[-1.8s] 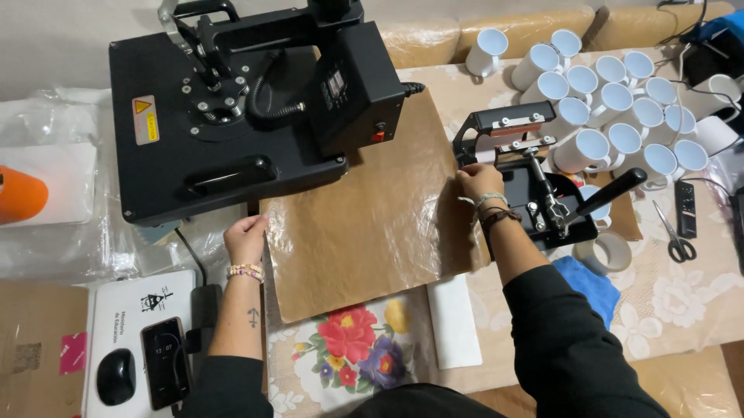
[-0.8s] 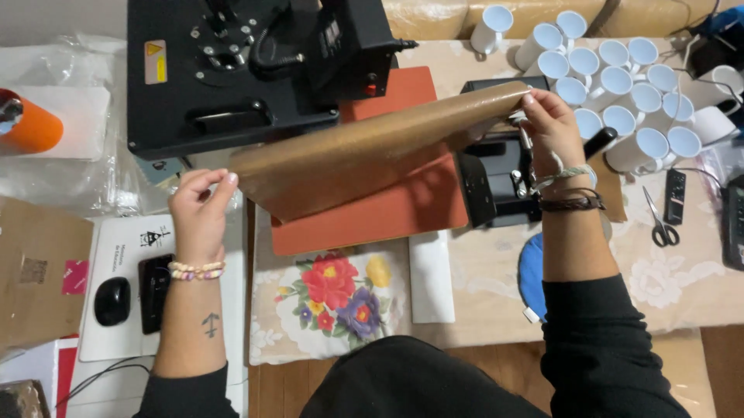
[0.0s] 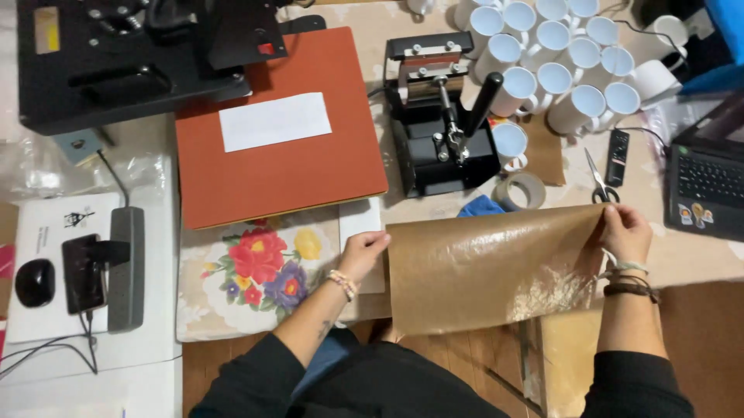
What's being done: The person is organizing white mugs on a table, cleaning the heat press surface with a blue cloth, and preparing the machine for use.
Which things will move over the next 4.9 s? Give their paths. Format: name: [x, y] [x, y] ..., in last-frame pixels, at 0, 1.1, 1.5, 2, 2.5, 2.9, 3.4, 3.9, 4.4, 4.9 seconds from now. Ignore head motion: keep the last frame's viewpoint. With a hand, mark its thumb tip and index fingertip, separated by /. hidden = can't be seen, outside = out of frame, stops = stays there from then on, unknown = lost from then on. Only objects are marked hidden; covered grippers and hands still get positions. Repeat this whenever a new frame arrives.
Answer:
brown glossy teflon sheet: [494, 267] [492, 235] [492, 235] [492, 235] [492, 235] [492, 235] [479, 241] [477, 243] [529, 241] [368, 183]
white rectangular transfer paper: [274, 121] [236, 138] [196, 151] [260, 169] [292, 117] [275, 113] stops
left hand: [388, 239]/[386, 234] [185, 169]/[190, 175] [171, 179]/[167, 174] [194, 183]/[199, 177] [235, 208]/[240, 203] [312, 260]/[320, 261] [405, 281]/[414, 268] [398, 281]/[404, 273] [413, 240]/[422, 238] [156, 286]/[114, 184]
right hand: [609, 205]/[617, 206] [290, 112]/[305, 118] [264, 126]/[275, 134] [318, 152]/[323, 144] [337, 108]/[348, 99] [388, 194]/[383, 180] [554, 264]/[577, 249] [581, 256]/[593, 239] [629, 247]/[617, 226] [560, 121]/[560, 143]

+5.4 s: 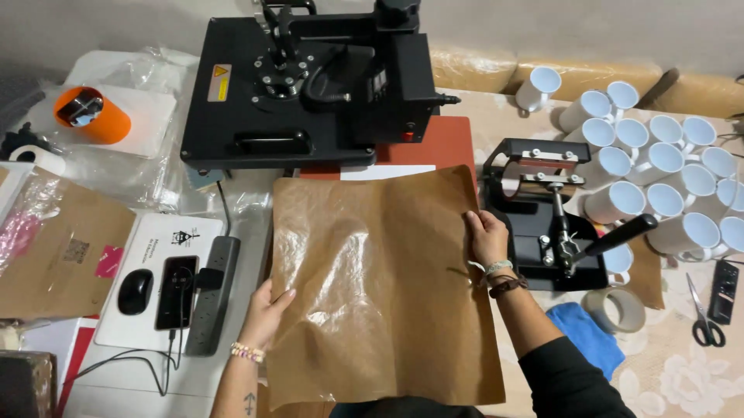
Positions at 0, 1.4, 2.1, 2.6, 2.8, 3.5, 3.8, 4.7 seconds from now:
brown glossy teflon sheet: [381, 284] [379, 217] [386, 211] stops
black heat press swing head with red-grip lever: [282, 91] [282, 91] [282, 91] [282, 91] [282, 91] [288, 92] [294, 92] [369, 165]
left hand: [295, 290]/[291, 274] [280, 275]/[263, 290] [297, 272]/[286, 282] [297, 265]/[287, 273] [297, 266]/[287, 270] [272, 160]/[257, 124] [274, 165]/[268, 131] [426, 266]/[436, 232]
right hand: [470, 212]/[473, 227] [481, 291]/[499, 280] [492, 275]/[505, 270] [493, 278]/[502, 275] [493, 276]/[500, 274] [471, 279]/[480, 268] [446, 271]/[456, 252] [447, 188]/[461, 154]

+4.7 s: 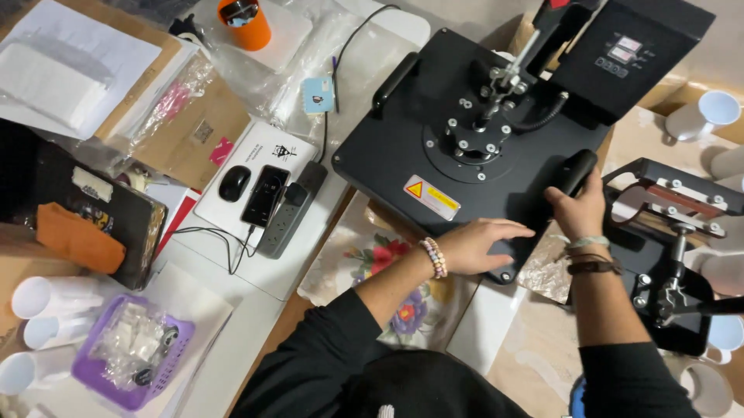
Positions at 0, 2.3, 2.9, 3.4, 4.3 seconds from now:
black heat press swing head with red-grip lever: [471, 145] [498, 175] [489, 168] stops
left hand: [505, 257]/[528, 228] [428, 119]/[436, 89] [428, 122]/[435, 90] stops

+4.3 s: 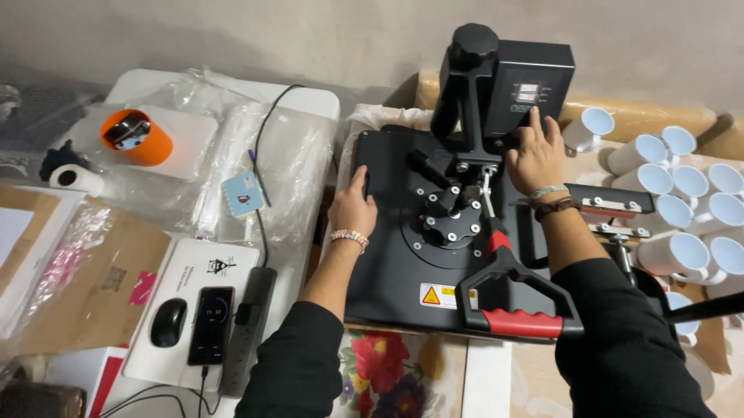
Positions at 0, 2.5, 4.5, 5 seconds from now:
left hand: [368, 198]/[363, 167] outside unknown
right hand: [513, 152]/[520, 134] outside outside outside

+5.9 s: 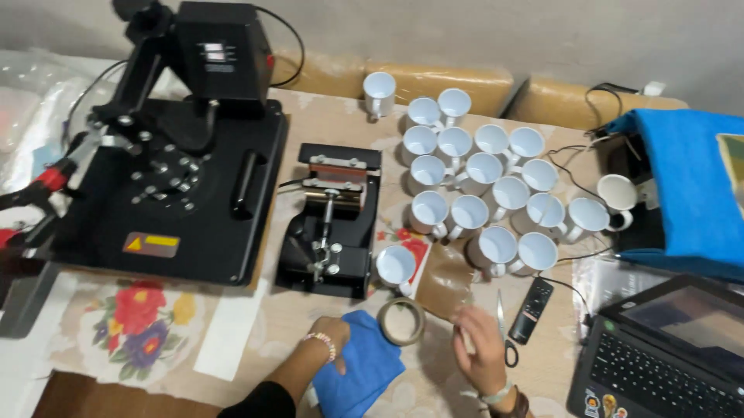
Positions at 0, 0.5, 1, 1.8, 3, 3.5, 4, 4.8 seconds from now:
left hand: [338, 369]/[336, 347] [298, 370]/[325, 360] [134, 396]/[225, 360] [259, 367]/[289, 390] [69, 406]/[114, 363] outside outside outside
right hand: [459, 329]/[459, 316] [217, 412]/[240, 357] outside/[130, 377] outside/[231, 401] outside/[25, 353] outside outside/[3, 306] outside

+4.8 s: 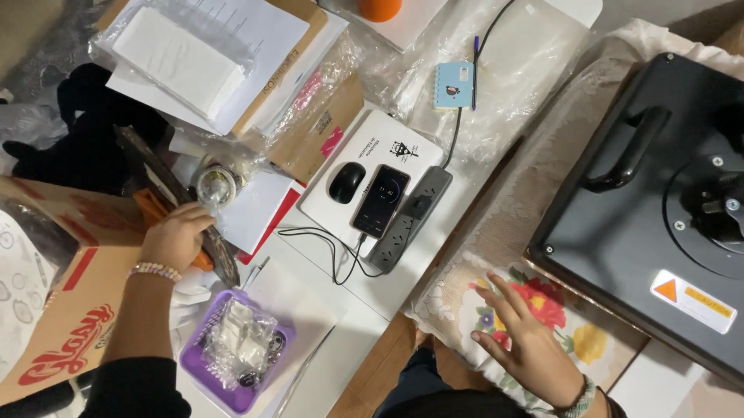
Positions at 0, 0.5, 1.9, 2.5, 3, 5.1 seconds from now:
worn black box lid: [174, 203] [177, 201] [222, 218] [222, 218] [222, 218] hidden
orange cloth: [160, 218] [160, 213] [206, 247] [206, 247] [206, 247] hidden
left hand: [198, 235]/[215, 223] [193, 234]/[214, 223] outside outside outside unknown
right hand: [474, 338]/[475, 289] [482, 336]/[477, 301] outside outside outside outside

